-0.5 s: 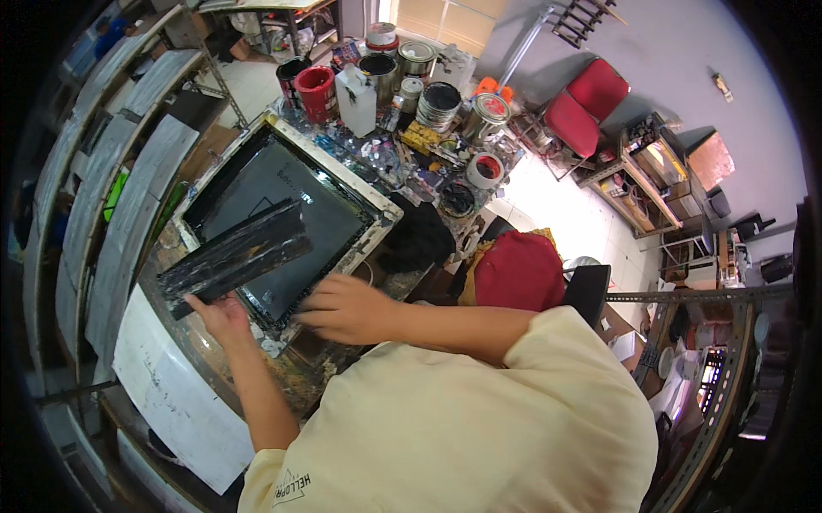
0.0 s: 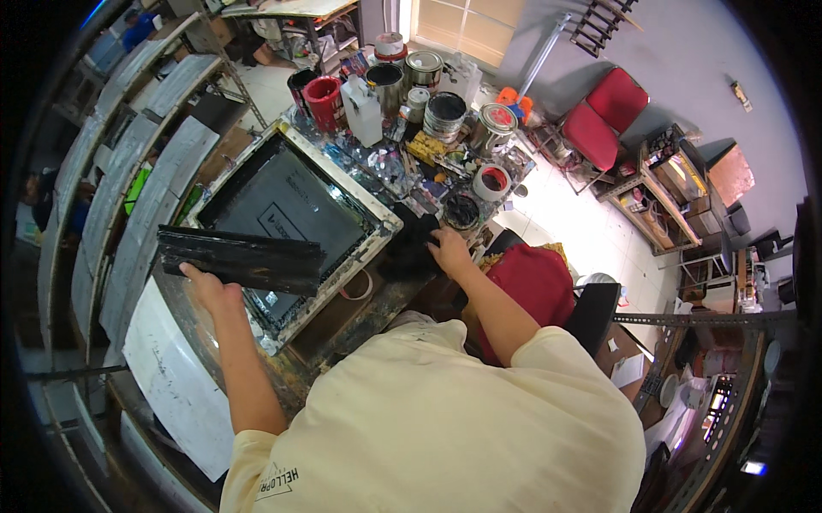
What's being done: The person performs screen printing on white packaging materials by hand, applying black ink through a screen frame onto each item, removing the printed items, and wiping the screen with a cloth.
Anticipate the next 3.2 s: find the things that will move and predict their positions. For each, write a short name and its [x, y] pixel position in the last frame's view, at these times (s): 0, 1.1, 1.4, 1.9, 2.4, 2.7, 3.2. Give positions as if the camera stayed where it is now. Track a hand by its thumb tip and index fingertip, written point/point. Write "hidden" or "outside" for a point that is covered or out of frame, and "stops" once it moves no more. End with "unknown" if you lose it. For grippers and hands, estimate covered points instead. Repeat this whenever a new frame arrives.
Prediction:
long black squeegee: [240, 260] [340, 179] [337, 184] [331, 174] [336, 172] [340, 174] [318, 180]
small black wiping rag: [428, 228] [330, 85] [316, 88] [310, 69] [322, 67] [339, 102] [344, 145]
left hand: [182, 266]/[197, 248] [293, 144]/[308, 161] [284, 144]/[296, 151] [278, 133]/[286, 147] [283, 136]/[294, 150] [280, 141]/[300, 152] [247, 157]/[270, 154]
right hand: [430, 245]/[432, 233] [337, 94]/[328, 72] [325, 91]/[314, 75] [310, 73]/[319, 64] [320, 80]/[324, 73] [331, 111]/[337, 106] [338, 158]/[340, 145]

